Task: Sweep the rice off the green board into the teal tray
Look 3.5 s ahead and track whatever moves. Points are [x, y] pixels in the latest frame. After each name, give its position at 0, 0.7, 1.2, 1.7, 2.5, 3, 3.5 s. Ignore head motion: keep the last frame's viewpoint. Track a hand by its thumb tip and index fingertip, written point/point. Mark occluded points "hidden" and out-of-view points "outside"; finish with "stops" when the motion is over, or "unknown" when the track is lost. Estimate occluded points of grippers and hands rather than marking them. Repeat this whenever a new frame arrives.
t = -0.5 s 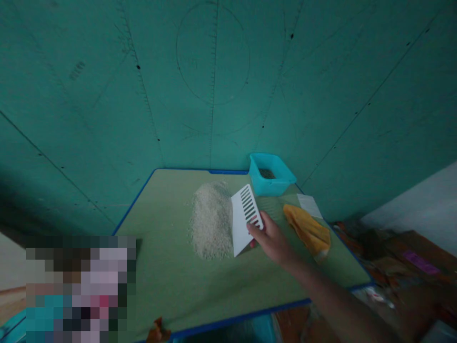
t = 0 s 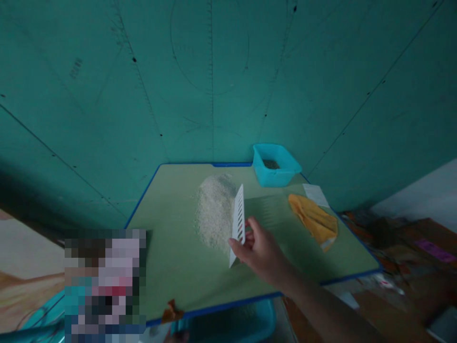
white slotted plastic scraper: [238, 225] [266, 222] [180, 213] [214, 212] [251, 208] [265, 204] [251, 217]
pile of white rice: [216, 211] [218, 213] [218, 213] [225, 202] [220, 219] stops
right hand: [229, 242]/[237, 233] [271, 234]/[277, 227] [192, 217]/[194, 209] [224, 217]/[224, 211] [264, 215]/[269, 215] [276, 206]/[280, 206] [258, 223]/[263, 223]

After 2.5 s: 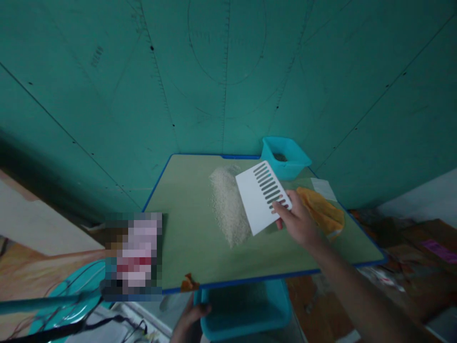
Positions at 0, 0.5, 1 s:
white slotted plastic scraper: [261, 195] [273, 194] [260, 205]
right hand: [273, 203]/[278, 203] [284, 196]/[288, 196] [267, 210]/[272, 211]

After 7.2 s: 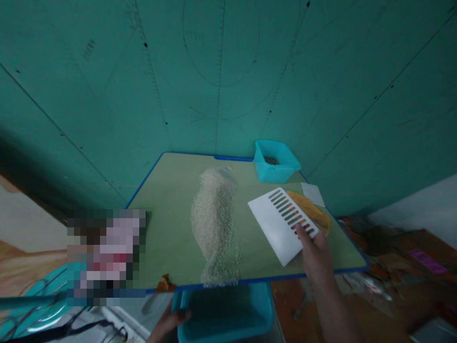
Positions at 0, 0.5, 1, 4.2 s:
white slotted plastic scraper: [282, 224] [276, 254] [277, 276] [279, 254]
left hand: [181, 310]/[180, 293] [190, 309]/[197, 289] [198, 307]/[202, 281] unknown
right hand: [299, 223]/[299, 222] [294, 246]/[296, 250] [298, 265]/[298, 264] [297, 245]/[300, 244]

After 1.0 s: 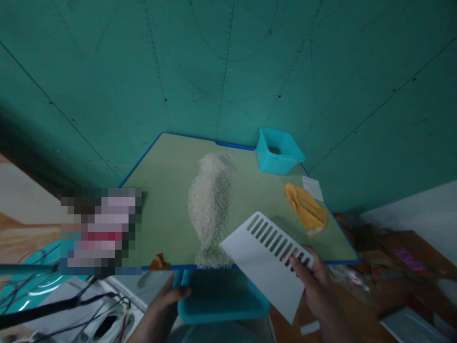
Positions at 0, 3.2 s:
white slotted plastic scraper: [268, 262] [272, 242]
right hand: [291, 254]/[291, 253] [292, 235]/[294, 234]

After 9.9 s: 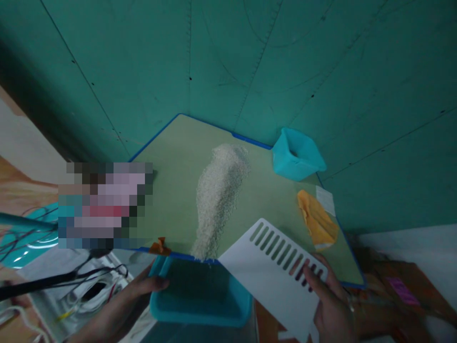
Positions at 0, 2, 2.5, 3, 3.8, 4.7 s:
white slotted plastic scraper: [278, 275] [271, 238] [272, 239] [273, 234] [276, 235] [268, 253]
right hand: [304, 264]/[303, 259] [286, 232]/[290, 235] [290, 232]/[294, 237] [294, 230]/[298, 233] [294, 229]/[296, 233] [286, 242]/[290, 246]

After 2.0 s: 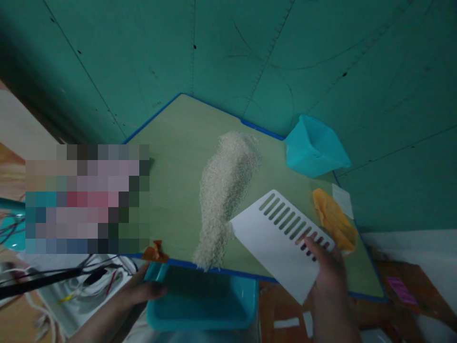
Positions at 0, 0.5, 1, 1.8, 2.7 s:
white slotted plastic scraper: [283, 241] [287, 243] [288, 238] [292, 241] [284, 261]
shallow teal tray: hidden hidden [201, 301] [202, 303] [212, 302]
right hand: [303, 237]/[307, 240] [309, 238]/[314, 243] [314, 235]/[318, 239] [315, 235]/[318, 239] [307, 251]/[309, 254]

